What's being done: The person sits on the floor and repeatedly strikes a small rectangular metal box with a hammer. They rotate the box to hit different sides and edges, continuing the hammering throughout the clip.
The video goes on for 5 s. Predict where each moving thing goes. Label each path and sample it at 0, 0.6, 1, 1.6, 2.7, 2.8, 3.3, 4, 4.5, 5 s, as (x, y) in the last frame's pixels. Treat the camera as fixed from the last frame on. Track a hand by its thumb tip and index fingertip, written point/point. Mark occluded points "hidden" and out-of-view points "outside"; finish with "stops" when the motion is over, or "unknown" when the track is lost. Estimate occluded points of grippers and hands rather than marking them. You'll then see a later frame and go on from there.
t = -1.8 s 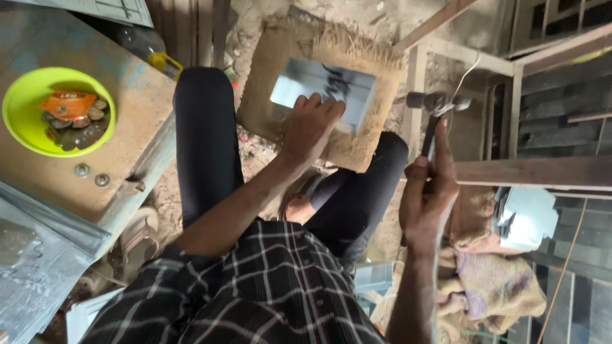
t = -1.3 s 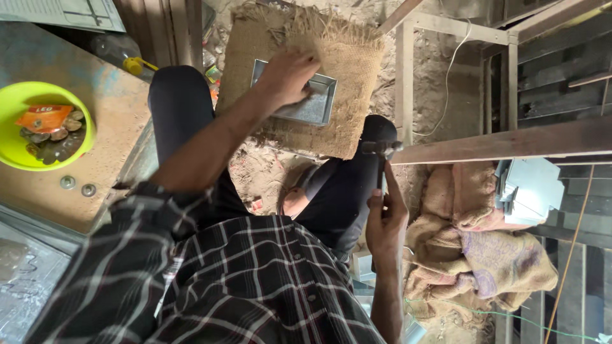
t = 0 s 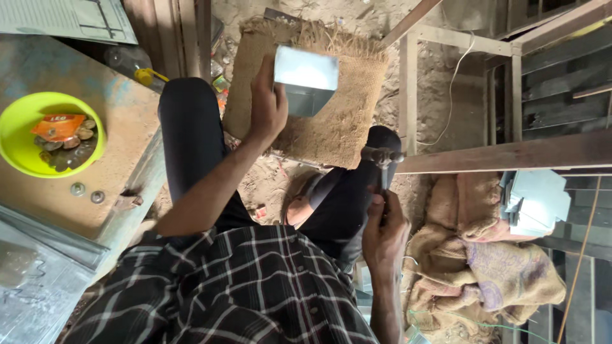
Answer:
small rectangular metal box: (305, 80) (304, 90) (304, 82) (297, 104) (302, 71) (308, 73) (304, 72) (300, 75) (304, 63) (302, 81)
ball-peen hammer: (382, 168) (470, 213) (345, 141) (426, 151) (361, 143) (347, 137) (302, 105) (301, 107) (306, 98) (314, 105)
left hand: (280, 79)/(284, 61) (276, 97)/(278, 75) (277, 98)/(277, 71) (304, 81)/(306, 72) (270, 92)/(335, 51) (265, 98)/(332, 57) (259, 86)/(327, 49) (257, 89)/(324, 47) (262, 90)/(331, 42) (260, 90)/(329, 49)
right hand: (378, 194)/(373, 188) (381, 164)/(378, 155) (342, 175)/(339, 172) (403, 177)/(391, 175) (366, 167)/(372, 144) (353, 160)/(358, 134) (313, 127)/(299, 102) (317, 127)/(299, 101) (314, 125)/(304, 105) (323, 120)/(317, 90)

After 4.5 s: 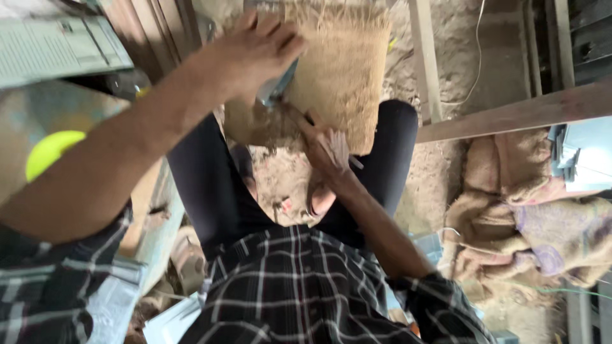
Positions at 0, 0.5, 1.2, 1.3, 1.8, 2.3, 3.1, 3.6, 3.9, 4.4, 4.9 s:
small rectangular metal box: (275, 76) (278, 95) (270, 88) (267, 87) (270, 140) (276, 145) (279, 142) (286, 161) (294, 146) (278, 113) (289, 98)
ball-peen hammer: (290, 108) (296, 115) (337, 145) (361, 161) (373, 184) (358, 136) (319, 126) (382, 168) (392, 176) (390, 171) (388, 171)
left hand: (240, 112)/(297, 49) (239, 113)/(298, 56) (246, 113)/(282, 43) (252, 130)/(260, 46) (261, 144)/(209, 114) (306, 167)/(279, 120) (287, 157)/(279, 119) (295, 190)/(289, 129) (307, 169)/(284, 123) (270, 97)/(283, 116) (284, 94)/(288, 118)
right hand: (304, 134)/(289, 115) (309, 129)/(295, 100) (343, 164)/(342, 142) (363, 187)/(365, 163) (370, 206)/(380, 185) (369, 170)/(365, 139) (340, 152)/(332, 135) (376, 195)/(389, 168) (382, 199)/(395, 176) stops

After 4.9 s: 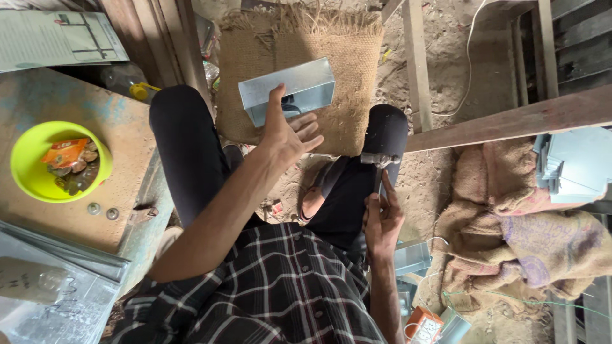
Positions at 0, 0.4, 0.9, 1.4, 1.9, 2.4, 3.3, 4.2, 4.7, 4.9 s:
small rectangular metal box: (287, 92) (291, 97) (292, 100) (288, 103) (292, 93) (305, 113) (311, 101) (314, 93) (315, 103) (310, 96)
ball-peen hammer: (381, 170) (359, 170) (309, 126) (293, 125) (407, 178) (328, 177) (355, 177) (427, 133) (366, 103) (413, 95)
left hand: (283, 86)/(285, 112) (283, 92)/(294, 90) (289, 97)/(287, 83) (287, 92)/(289, 83) (288, 91)/(291, 83) (301, 122)/(303, 98) (310, 106)/(306, 77) (308, 96)/(311, 61) (307, 106)/(312, 72) (309, 96)/(301, 59)
right hand: (372, 195)/(386, 173) (355, 198)/(369, 175) (316, 158)/(319, 148) (313, 161)/(319, 155) (335, 164)/(337, 162) (328, 207)/(334, 197) (359, 195)/(347, 199) (386, 145)/(391, 132) (398, 129)/(403, 120) (405, 129)/(414, 117)

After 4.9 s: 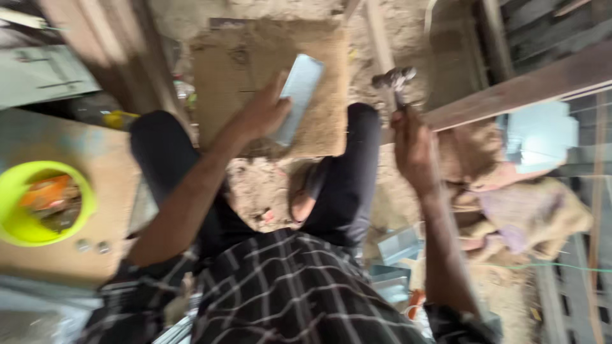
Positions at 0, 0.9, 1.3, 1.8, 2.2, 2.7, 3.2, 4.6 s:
small rectangular metal box: (297, 99) (245, 93) (244, 106) (275, 113) (242, 108) (251, 123) (252, 122) (247, 108)
ball-peen hammer: (397, 90) (324, 91) (315, 104) (314, 113) (310, 110) (328, 135) (344, 121) (343, 120)
left hand: (297, 99)/(285, 65) (230, 102)/(209, 76) (220, 103)/(211, 82) (255, 125)/(238, 86) (250, 109)/(249, 84) (281, 141)/(272, 88) (281, 142)/(271, 88) (275, 126)/(208, 95)
right hand: (393, 122)/(400, 110) (332, 122)/(334, 93) (318, 135)/(322, 107) (313, 136)/(318, 110) (314, 137)/(317, 111) (337, 155)/(331, 129) (347, 156)/(336, 132) (345, 156)/(328, 135)

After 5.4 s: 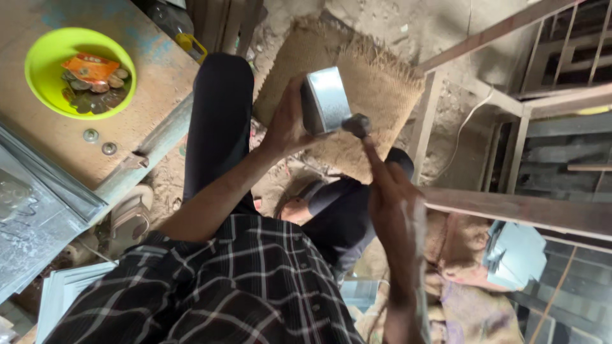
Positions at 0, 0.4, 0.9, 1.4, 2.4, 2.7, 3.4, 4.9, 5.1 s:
small rectangular metal box: (325, 101) (325, 100) (326, 104) (336, 147) (334, 171) (333, 116) (341, 115) (344, 106) (344, 106)
ball-peen hammer: (363, 136) (374, 133) (403, 133) (414, 155) (323, 192) (345, 188) (341, 171) (407, 144) (439, 154)
left hand: (336, 136)/(305, 76) (335, 137)/(307, 75) (335, 141)/(310, 78) (347, 174)/(323, 121) (335, 144)/(336, 152) (332, 110)/(335, 77) (331, 94)/(338, 59) (347, 146)/(337, 75) (345, 144)/(334, 77)
right hand: (379, 173)/(374, 142) (388, 173)/(383, 139) (386, 166)/(395, 145) (391, 178)/(391, 164) (328, 212)/(338, 198) (352, 214)/(359, 191) (356, 203)/(349, 177) (404, 179)/(419, 159) (425, 192)/(441, 175)

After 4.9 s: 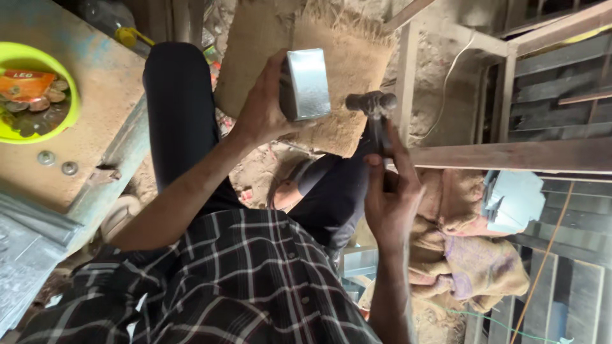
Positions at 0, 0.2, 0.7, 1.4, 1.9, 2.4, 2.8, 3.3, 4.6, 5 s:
small rectangular metal box: (305, 85) (305, 85) (304, 84) (306, 80) (289, 100) (284, 105) stops
ball-peen hammer: (374, 117) (408, 122) (419, 117) (381, 104) (370, 129) (378, 102) (394, 104) (403, 101) (381, 74) (366, 93)
left hand: (317, 127)/(291, 52) (315, 125)/(287, 54) (317, 126)/(284, 53) (319, 125)/(287, 47) (306, 114)/(303, 77) (293, 93)/(296, 83) stops
right hand: (377, 155)/(389, 130) (400, 166)/(413, 145) (402, 157)/(413, 136) (373, 152)/(382, 123) (370, 160)/(381, 131) (367, 140)/(373, 113) (373, 142)/(380, 121) (378, 140)/(391, 111) (367, 132)/(376, 95) (361, 142)/(365, 109)

